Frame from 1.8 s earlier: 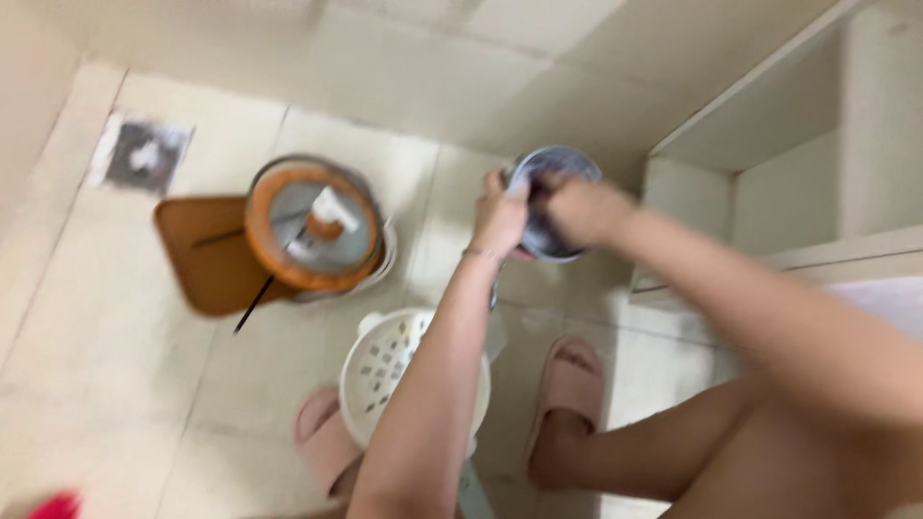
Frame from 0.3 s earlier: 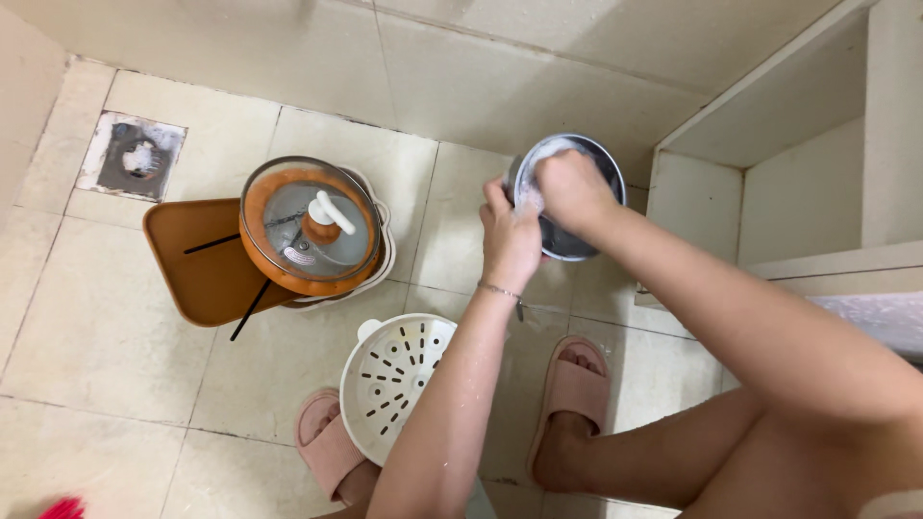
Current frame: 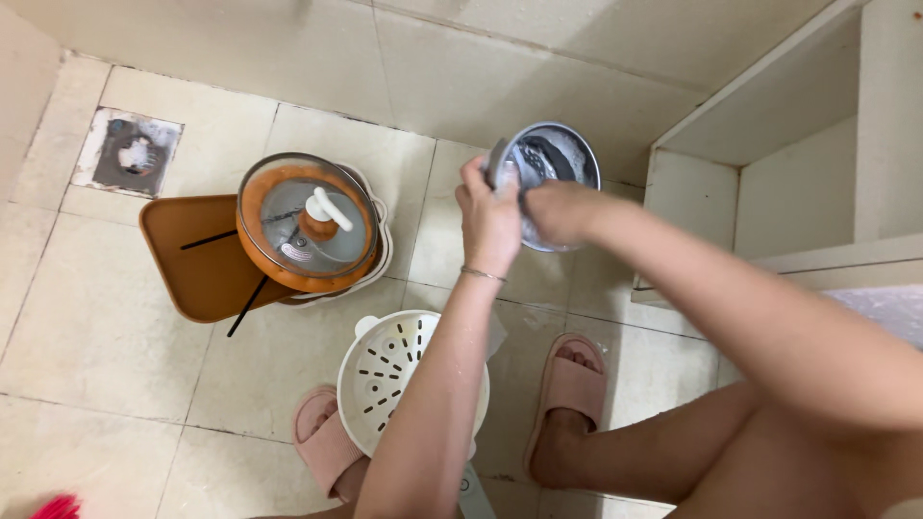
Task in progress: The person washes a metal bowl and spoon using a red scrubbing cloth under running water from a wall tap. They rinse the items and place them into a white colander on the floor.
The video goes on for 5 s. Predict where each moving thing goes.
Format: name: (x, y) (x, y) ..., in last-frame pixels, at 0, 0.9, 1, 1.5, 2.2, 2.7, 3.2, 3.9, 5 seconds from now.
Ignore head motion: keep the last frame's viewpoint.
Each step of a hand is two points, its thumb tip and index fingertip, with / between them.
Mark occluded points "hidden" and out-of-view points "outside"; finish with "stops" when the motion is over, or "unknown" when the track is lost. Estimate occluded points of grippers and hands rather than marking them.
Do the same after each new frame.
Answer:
small metal bowl: (551, 186) (528, 259) (526, 264) (520, 277) stops
metal spoon: (498, 180) (468, 201) (476, 209) (494, 220) (536, 236) (543, 213) (537, 217) (538, 221) (534, 224)
dark red scrubbing cloth: (537, 209) (523, 275) (519, 279) (537, 216) (582, 162) (582, 186) (572, 169) (569, 168) (564, 176)
left hand: (507, 169)/(480, 159) (479, 197)/(478, 174) (481, 204)/(483, 194) (492, 220)/(496, 208) (546, 241)/(554, 224) (526, 233)/(535, 185) (533, 227)/(539, 195) (535, 229)/(545, 202) (534, 241)/(548, 208)
right hand: (540, 218)/(538, 217) (520, 294)/(511, 279) (515, 296)/(508, 284) (533, 209)/(533, 206) (579, 151)/(578, 153) (595, 142)/(570, 160) (565, 177)/(578, 164) (561, 179)/(573, 166) (561, 189)/(564, 167)

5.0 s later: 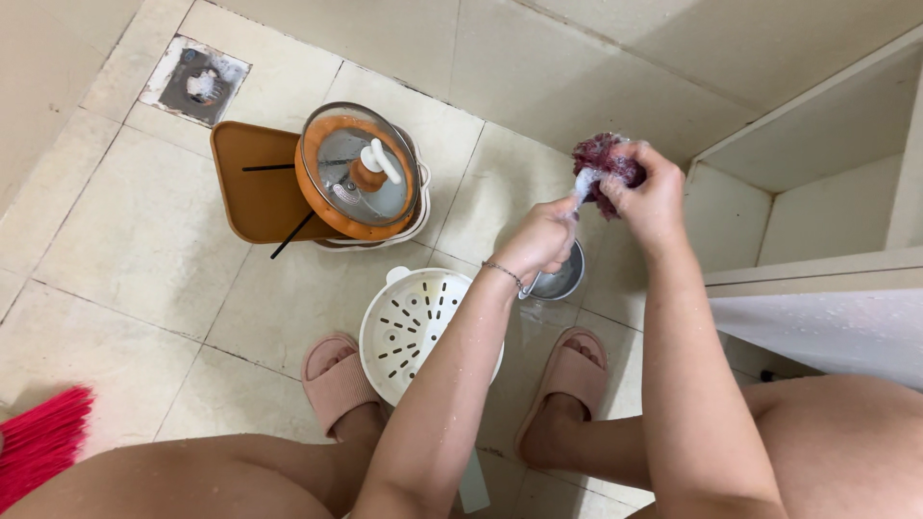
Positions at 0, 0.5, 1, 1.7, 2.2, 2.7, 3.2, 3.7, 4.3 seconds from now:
metal spoon: (570, 213) (565, 216) (569, 216) (561, 220) (555, 209) (546, 207) (538, 202) (538, 206) (548, 217)
dark red scrubbing cloth: (607, 170) (597, 177) (601, 179) (582, 170) (582, 169) (574, 177) (569, 192) (569, 201) (567, 207)
left hand: (568, 229)/(585, 201) (561, 225)/(579, 209) (563, 225)/(583, 199) (553, 223)/(563, 221) (545, 222)/(554, 212) (537, 223)/(549, 206) (540, 223)/(551, 217) (542, 225)/(549, 226) (543, 233)/(549, 235)
right hand: (602, 183)/(609, 161) (598, 194)/(609, 167) (608, 184)/(621, 165) (576, 197)/(598, 177) (576, 189)/(588, 150) (572, 190)/(580, 160) (568, 198)/(573, 165) (570, 203)/(576, 176) (568, 209)/(568, 183)

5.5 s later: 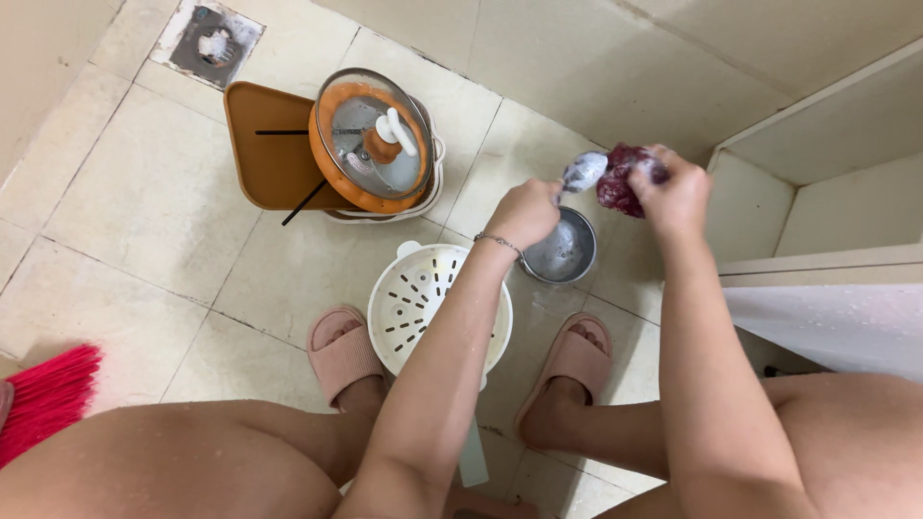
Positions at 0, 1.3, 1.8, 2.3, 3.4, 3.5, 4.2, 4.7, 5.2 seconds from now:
metal spoon: (561, 192) (571, 201) (563, 190) (569, 189) (572, 184) (579, 181) (577, 175) (579, 184) (564, 188)
dark red scrubbing cloth: (626, 179) (593, 189) (585, 190) (591, 187) (599, 177) (611, 171) (601, 188) (610, 181) (631, 171)
left hand: (549, 203)/(560, 197) (555, 209)/(567, 208) (546, 208)/(556, 207) (555, 213)/(562, 213) (560, 208)/(569, 209) (558, 205)/(572, 199) (565, 185)/(583, 156) (572, 188)/(597, 160) (569, 205)/(588, 174)
right hand: (632, 173)/(648, 148) (594, 179)/(596, 156) (595, 184)/(590, 158) (591, 179)/(595, 155) (604, 166)/(612, 146) (622, 153)/(632, 137) (593, 172)/(599, 156) (607, 169)/(625, 141) (643, 147)/(660, 134)

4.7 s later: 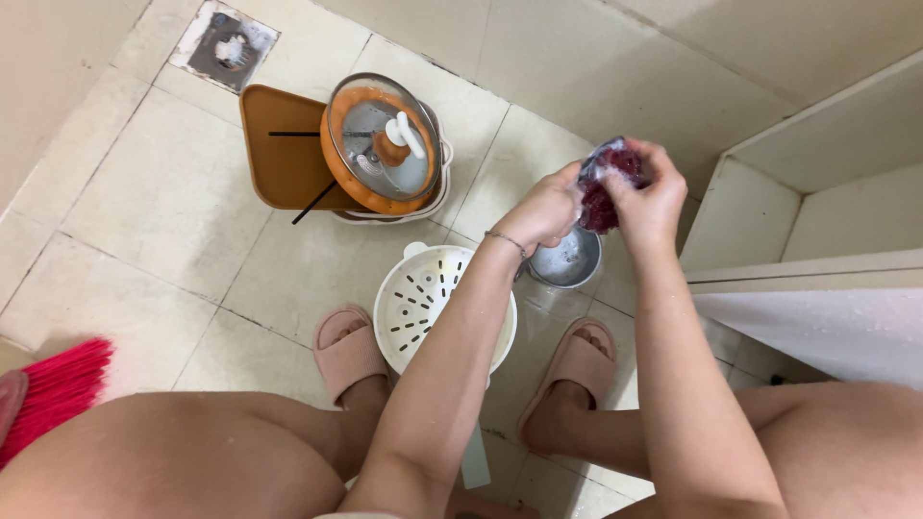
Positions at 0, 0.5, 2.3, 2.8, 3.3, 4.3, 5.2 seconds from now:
metal spoon: (581, 187) (566, 191) (593, 105) (590, 104) (585, 99) (561, 147) (574, 160)
dark red scrubbing cloth: (611, 185) (633, 175) hidden hidden outside (570, 127) (595, 149)
left hand: (574, 191)/(599, 164) (571, 207)/(590, 177) (592, 91)/(592, 112) (587, 109)/(584, 110) (582, 90)/(583, 106) (566, 158)/(568, 141) (572, 174)/(582, 159)
right hand: (608, 172)/(626, 145) (644, 151)/(661, 138) unknown

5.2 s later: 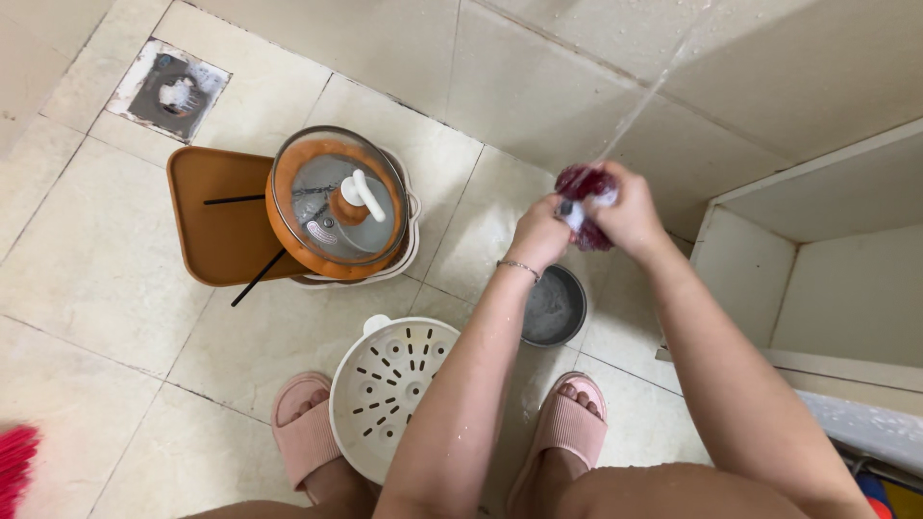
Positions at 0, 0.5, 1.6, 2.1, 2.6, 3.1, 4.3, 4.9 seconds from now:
dark red scrubbing cloth: (587, 200) (599, 184) (566, 199) (584, 182) (570, 201) (575, 197) (576, 184) (646, 162)
left hand: (562, 226)/(572, 209) (552, 214)/(567, 195) (550, 224)/(555, 220) (554, 225)/(572, 207) (557, 229)/(561, 224) (553, 227)/(567, 214) (564, 214)/(576, 209) (554, 210)/(568, 194)
right hand: (588, 201)/(587, 172) (611, 179)/(620, 137) (569, 199)/(580, 183) (585, 182)/(605, 170) (572, 202)/(578, 182) (578, 190)/(595, 178) (574, 188)/(588, 172) (666, 149)/(680, 141)

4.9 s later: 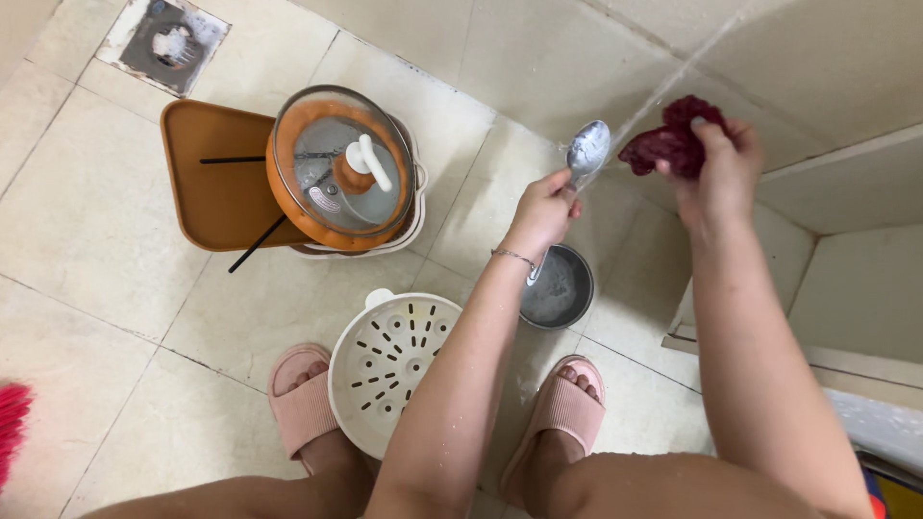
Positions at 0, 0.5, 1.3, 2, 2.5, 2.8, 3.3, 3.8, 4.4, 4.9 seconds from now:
metal spoon: (567, 192) (588, 176) (592, 160) (595, 174) (607, 194) (607, 194) (604, 189) (597, 188) (571, 201) (573, 204)
dark red scrubbing cloth: (674, 140) (622, 151) (623, 166) (642, 165) (641, 168) (644, 163) (645, 157) (637, 158) (677, 143) (619, 158)
left hand: (571, 188)/(586, 172) (587, 185)/(594, 154) (580, 164)/(571, 145) (606, 164)/(602, 164) (603, 155)/(611, 158) (601, 162)/(605, 157) (595, 160)/(600, 155) (592, 161)/(591, 148) (588, 165)/(592, 148) (593, 192)/(603, 141)
right hand: (698, 127)/(712, 119) (616, 153)/(616, 137) (623, 149)/(616, 140) (640, 145)/(632, 144) (645, 140)/(629, 137) (637, 139)/(634, 137) (634, 135)/(634, 136) (627, 138)/(627, 142) (724, 104)/(700, 101) (599, 174)/(596, 152)

